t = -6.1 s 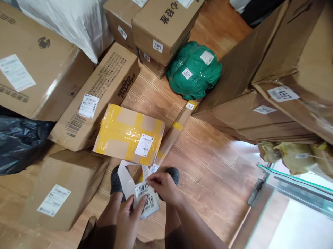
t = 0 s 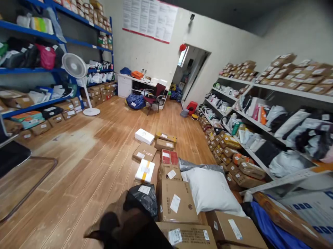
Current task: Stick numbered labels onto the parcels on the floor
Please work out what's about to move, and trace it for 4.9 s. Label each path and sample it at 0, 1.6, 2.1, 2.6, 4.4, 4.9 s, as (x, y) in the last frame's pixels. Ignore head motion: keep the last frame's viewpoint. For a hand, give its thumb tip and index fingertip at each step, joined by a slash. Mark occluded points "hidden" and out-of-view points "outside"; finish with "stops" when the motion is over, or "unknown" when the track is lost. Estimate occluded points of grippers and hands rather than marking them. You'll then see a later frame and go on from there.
label 5020: hidden hidden hidden hidden (161, 149) (160, 139)

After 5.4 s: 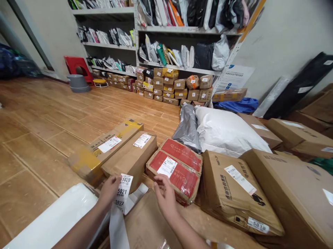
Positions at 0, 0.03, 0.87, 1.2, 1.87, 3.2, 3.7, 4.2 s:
strip of numbered labels: (122, 192) (122, 192) (119, 202) (118, 196) (121, 196) hidden hidden (131, 234)
label 5020: (125, 181) (125, 182) (121, 191) (123, 183) (127, 177) hidden (116, 187) (110, 187)
label 5022: (119, 203) (117, 205) (114, 210) (113, 212) (119, 204) hidden hidden hidden
left hand: (122, 174)/(120, 183) (122, 174)/(120, 183) (119, 189)/(114, 201) (121, 186)/(124, 191) (126, 191)/(126, 189) unknown
right hand: (155, 183)/(153, 179) (150, 181)/(148, 177) (124, 189)/(125, 187) (128, 180)/(126, 179) (132, 172)/(130, 172) (109, 193)/(111, 188) (114, 197)/(115, 196) (124, 193)/(123, 193)

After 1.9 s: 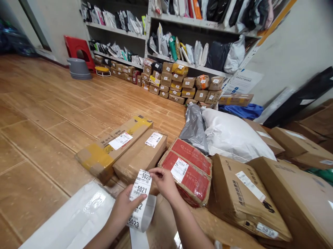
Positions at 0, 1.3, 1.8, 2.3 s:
strip of numbered labels: (139, 197) hidden hidden (152, 237)
label 5020: (145, 178) hidden (130, 186) (128, 188)
right hand: (150, 173)/(147, 172) (121, 191)/(123, 186) (128, 196)/(128, 195) (144, 196)/(141, 194)

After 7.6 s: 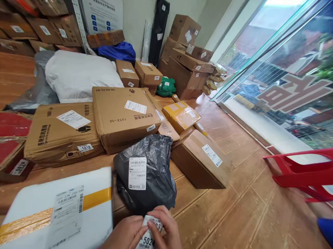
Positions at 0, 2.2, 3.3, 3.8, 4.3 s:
strip of numbered labels: (148, 235) outside hidden hidden hidden
label 5023: (153, 223) (170, 207) stops
right hand: (153, 223)/(151, 213) (159, 214)/(159, 205) (124, 208)/(118, 214) (116, 203)/(124, 192) unknown

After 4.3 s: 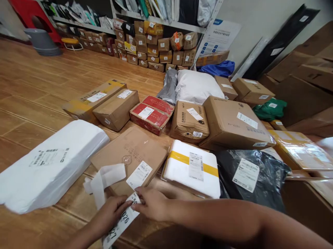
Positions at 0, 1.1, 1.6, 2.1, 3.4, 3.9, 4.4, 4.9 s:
strip of numbered labels: (122, 220) (91, 236) (105, 194) (73, 239) (75, 216) (63, 222) (54, 222) hidden
label 5026: (123, 220) (95, 229) (107, 194) (83, 223) (100, 156) (65, 167) hidden hidden
left hand: (131, 201)/(125, 214) (109, 214)/(106, 221) (112, 186)/(110, 188) (82, 221)/(78, 226) (79, 200)/(72, 216) (58, 196)/(68, 193) (46, 203)/(45, 194) unknown

